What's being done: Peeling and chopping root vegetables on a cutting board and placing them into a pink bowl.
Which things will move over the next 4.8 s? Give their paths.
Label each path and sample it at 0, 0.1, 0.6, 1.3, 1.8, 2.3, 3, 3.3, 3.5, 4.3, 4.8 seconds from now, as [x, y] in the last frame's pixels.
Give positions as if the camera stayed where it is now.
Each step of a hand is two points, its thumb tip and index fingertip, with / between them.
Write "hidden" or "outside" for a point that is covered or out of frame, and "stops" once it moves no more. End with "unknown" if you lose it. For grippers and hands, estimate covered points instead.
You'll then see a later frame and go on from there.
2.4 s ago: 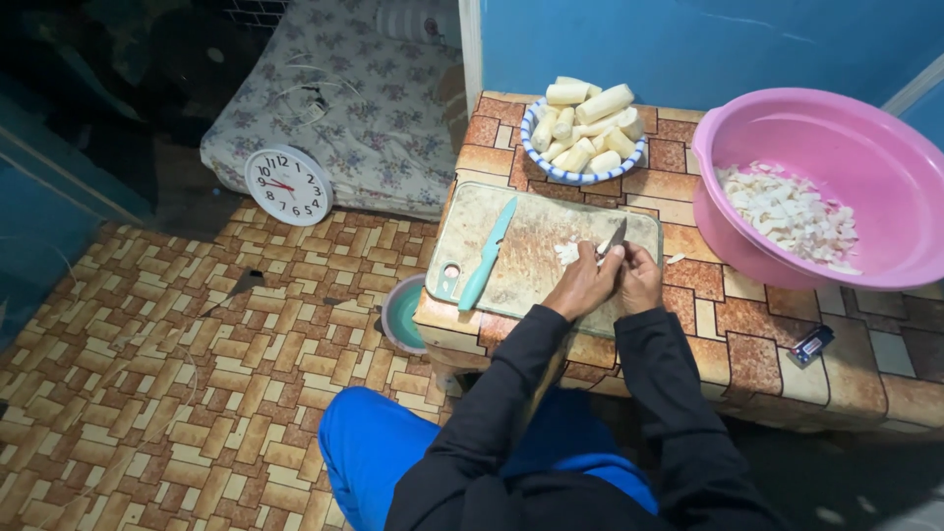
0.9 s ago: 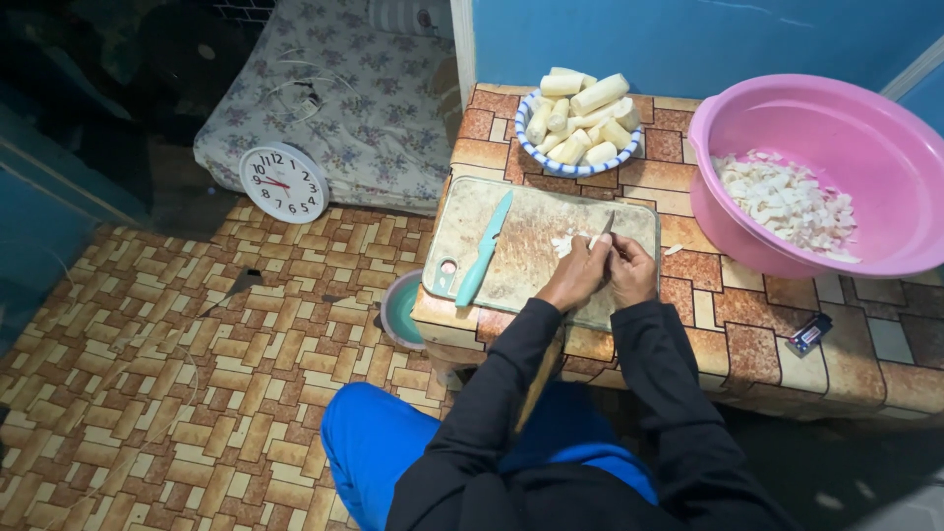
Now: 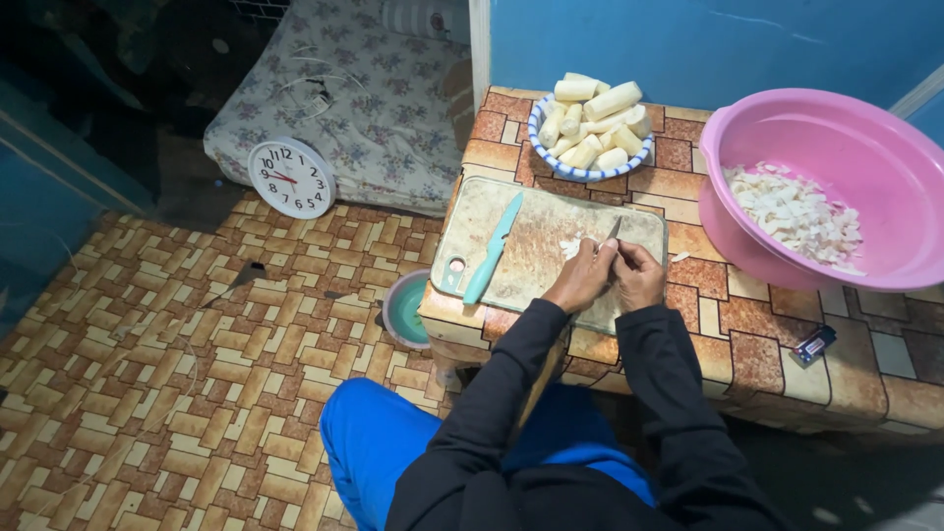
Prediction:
large knife with wooden handle: [612, 236] [612, 235] [611, 236] [613, 235] [616, 239] [626, 246] [631, 245] [636, 241] [633, 242] [629, 241] [626, 238]
small peeled cassava piece: [608, 249] [607, 248] [605, 251] [620, 250] [628, 239] [612, 245] [613, 244] [617, 245] [616, 245] [610, 254] [620, 255]
left hand: [620, 239]/[604, 254] [621, 238]/[604, 252] [622, 239]/[600, 255] [624, 234]/[607, 252] [628, 243]/[605, 244] [637, 254]/[609, 242] [642, 252]/[617, 236] [649, 250]/[622, 231] [647, 251]/[621, 233] [644, 250]/[617, 252] [642, 245]/[613, 258]
right hand: [610, 248]/[614, 239] [609, 251]/[615, 242] [609, 256]/[613, 249] [614, 253]/[617, 244] [632, 237]/[634, 229] [624, 245]/[625, 236] [618, 249]/[621, 237] [622, 251]/[623, 240] [618, 253]/[620, 242] [619, 254]/[622, 247] [617, 253]/[617, 253]

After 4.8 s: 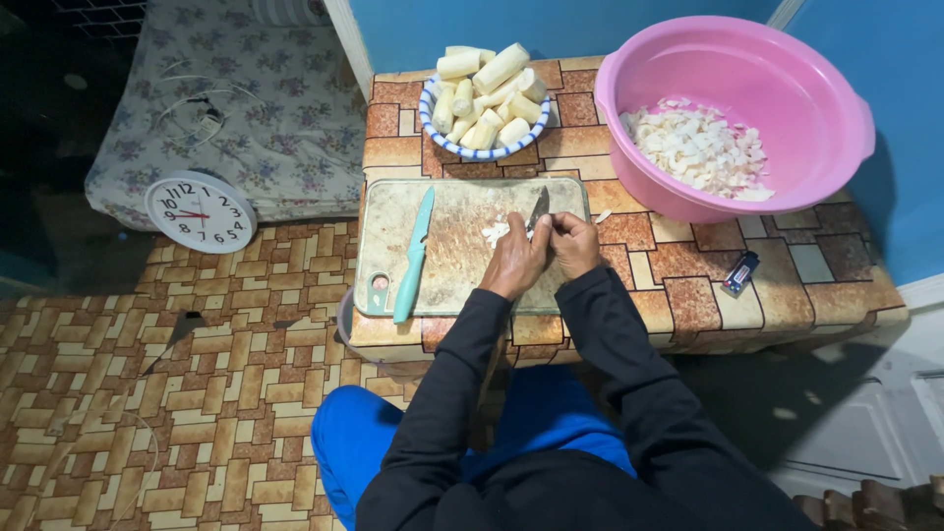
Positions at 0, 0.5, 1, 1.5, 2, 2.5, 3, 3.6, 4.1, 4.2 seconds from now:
left hand: [553, 218]/[532, 235] [547, 214]/[529, 235] [559, 231]/[535, 224] [550, 232]/[532, 223] [555, 229]/[533, 216] [554, 230]/[532, 212] [560, 227]/[535, 233] [558, 217]/[536, 233] [559, 213]/[536, 231] [566, 220]/[541, 223]

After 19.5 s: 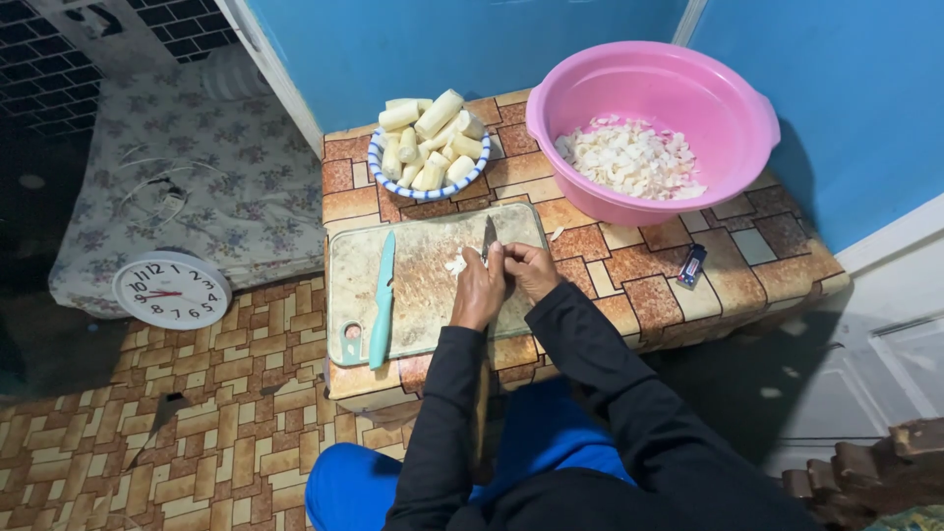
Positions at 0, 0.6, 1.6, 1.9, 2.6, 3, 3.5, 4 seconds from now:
large knife with wooden handle: [490, 237] [500, 239] [489, 319] [482, 297] [442, 303] [417, 302] stops
left hand: [500, 242]/[486, 261] [514, 250]/[495, 259] [472, 250]/[460, 244] [504, 304]/[475, 279] [460, 271]/[471, 291] [428, 278]/[436, 283] [420, 280]/[439, 297] [423, 279]/[439, 295]
right hand: [496, 260]/[495, 253] [514, 236]/[502, 234] [502, 243]/[502, 247] [506, 241]/[504, 245] [489, 232]/[462, 223] [442, 267]/[442, 239] [473, 287]/[475, 252] [456, 287]/[448, 266]

